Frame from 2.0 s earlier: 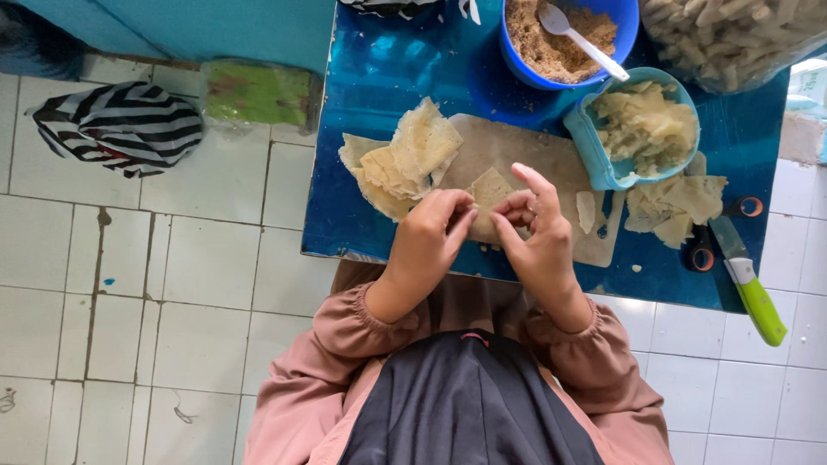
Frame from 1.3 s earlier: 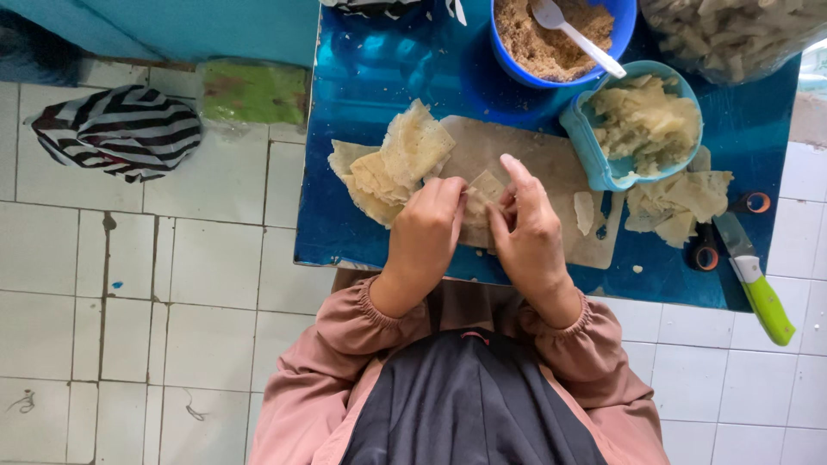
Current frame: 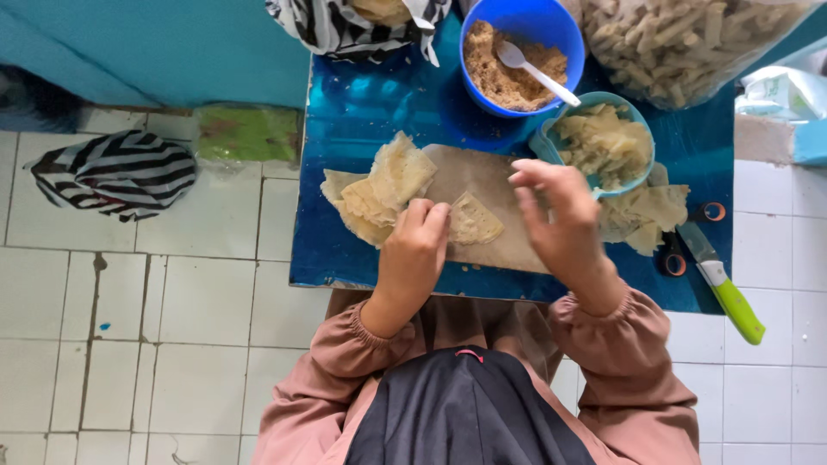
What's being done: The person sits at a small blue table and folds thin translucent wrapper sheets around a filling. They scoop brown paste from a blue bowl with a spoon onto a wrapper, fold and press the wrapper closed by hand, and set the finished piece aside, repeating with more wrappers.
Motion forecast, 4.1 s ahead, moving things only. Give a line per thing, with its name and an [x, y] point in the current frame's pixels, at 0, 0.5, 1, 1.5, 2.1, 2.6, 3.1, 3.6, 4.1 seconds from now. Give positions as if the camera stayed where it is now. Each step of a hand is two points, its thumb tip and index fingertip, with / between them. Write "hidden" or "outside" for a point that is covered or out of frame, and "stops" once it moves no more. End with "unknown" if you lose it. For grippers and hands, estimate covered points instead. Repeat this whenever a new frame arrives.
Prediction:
white plastic spoon: [536, 74] [536, 74] [536, 74] [540, 67] [534, 50] [579, 130] [512, 243] [532, 226] [531, 65]
left hand: [447, 221]/[447, 205] [448, 227]/[453, 213] [447, 225]/[451, 205] [457, 217]/[440, 213] [462, 218]/[448, 210] [454, 225]/[440, 222] [453, 224]/[448, 222] [466, 227]/[460, 224] [465, 226]/[461, 219]
right hand: [521, 189]/[521, 168] [464, 208]/[447, 179] [550, 218]/[556, 183] [551, 95]/[576, 49] [555, 33]/[536, 43] [650, 127]/[616, 128] [533, 260]/[522, 245] [569, 230]/[544, 227] [556, 69]/[559, 59]

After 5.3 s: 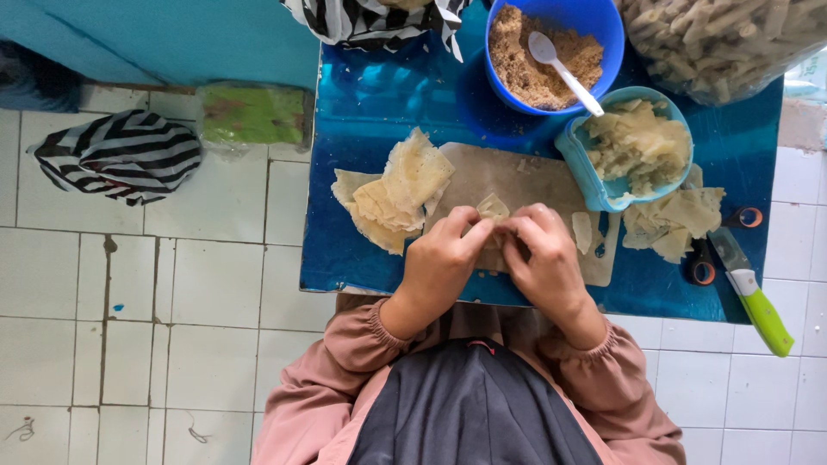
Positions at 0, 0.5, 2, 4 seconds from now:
left hand: [479, 238]/[488, 221] [478, 239]/[481, 231] [475, 232]/[482, 217] [459, 246]/[451, 208]

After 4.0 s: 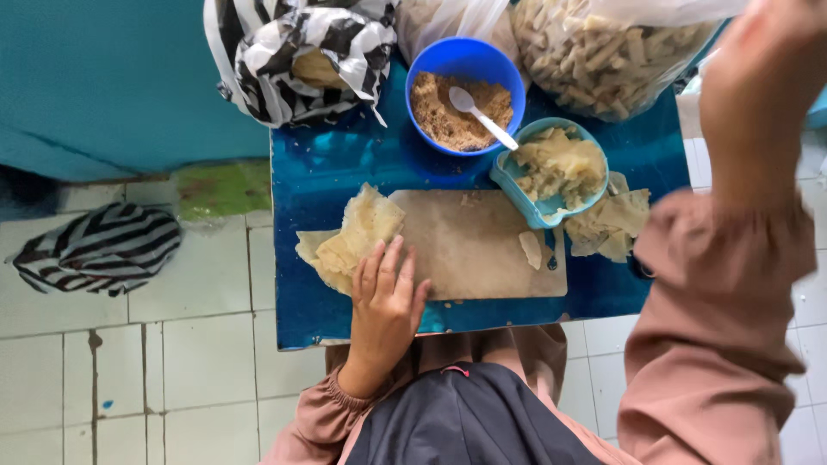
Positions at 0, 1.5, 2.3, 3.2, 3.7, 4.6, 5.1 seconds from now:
triangular translucent wrapper: hidden hidden [629, 218] [532, 270] [462, 261] stops
small wrapper scrap strip: [530, 249] [530, 249] [530, 249] [530, 249] [530, 249] [483, 291] [459, 270]
left hand: [424, 283]/[409, 250] [488, 288]/[496, 272] [492, 293]/[499, 275] [520, 273]/[522, 265] [448, 260]/[442, 249] [470, 298]/[468, 290] [449, 278]/[449, 271]

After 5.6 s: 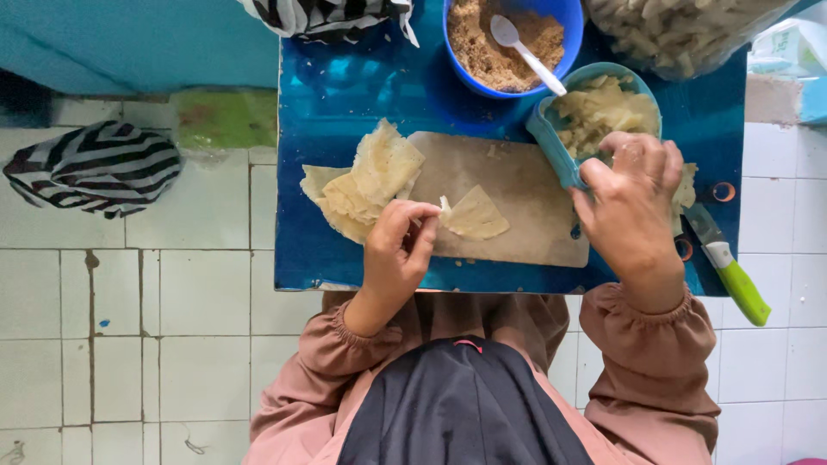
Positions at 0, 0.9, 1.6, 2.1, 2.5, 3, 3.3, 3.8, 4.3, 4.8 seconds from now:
small wrapper scrap strip: [443, 207] hidden hidden [480, 259] [483, 233] hidden hidden hidden hidden hidden
left hand: [434, 220]/[434, 211] [454, 244]/[461, 225] [450, 242]/[457, 213] [476, 258]/[475, 229] [473, 231]/[470, 214] [471, 221]/[462, 223] [457, 225]/[455, 216] [459, 225]/[436, 215] stops
right hand: [573, 190]/[586, 185] [532, 246]/[492, 221] [554, 242]/[530, 212] [487, 252]/[489, 182] [499, 229]/[518, 172] [574, 194]/[601, 158] [565, 179]/[575, 170] [572, 185]/[597, 176] [572, 190]/[591, 178] [510, 214]/[477, 192]

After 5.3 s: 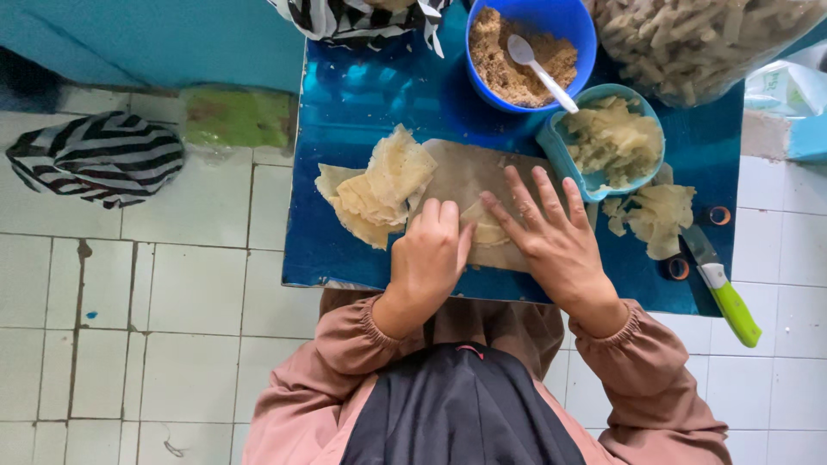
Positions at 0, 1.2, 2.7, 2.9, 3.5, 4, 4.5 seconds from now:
white plastic spoon: [540, 72] [540, 72] [540, 232] [525, 245] [576, 109] [518, 75] [518, 75]
left hand: [471, 226]/[452, 223] [473, 218]/[459, 213] [466, 229]/[462, 220] [468, 228]/[465, 220] [476, 227]/[473, 225] [478, 228]/[479, 219] [479, 230]/[479, 211]
right hand: [530, 226]/[489, 193] [561, 129]/[599, 91] [596, 246]/[567, 235] [562, 274]/[550, 256] [615, 134]/[603, 121] [505, 226]/[517, 224] [497, 226]/[509, 209]

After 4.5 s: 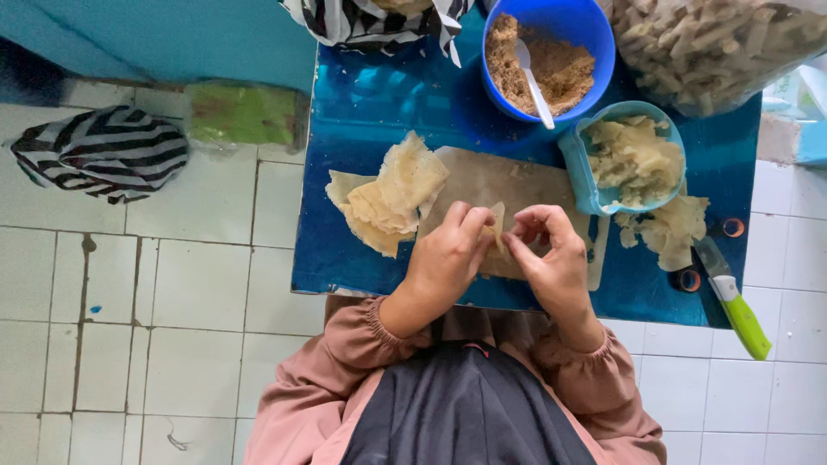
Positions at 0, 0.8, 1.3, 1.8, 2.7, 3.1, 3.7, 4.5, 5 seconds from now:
triangular translucent wrapper: [498, 229] [494, 225] [495, 225] [497, 225] [495, 223] [493, 221] [495, 218] [507, 205] [495, 189]
left hand: [488, 239]/[490, 220] [487, 239]/[489, 218] [479, 252]/[488, 237] [478, 255]/[488, 239] [488, 231]/[477, 228] [486, 220]/[488, 209] [479, 224]/[480, 218] [487, 220]/[500, 198] [446, 229]/[449, 198]
right hand: [507, 235]/[519, 218] [501, 239]/[514, 220] [512, 266]/[502, 239] [504, 242]/[510, 239] [505, 236]/[507, 230] [506, 228]/[506, 222] [505, 230]/[507, 222] [514, 218]/[510, 196] [512, 195]/[513, 181]

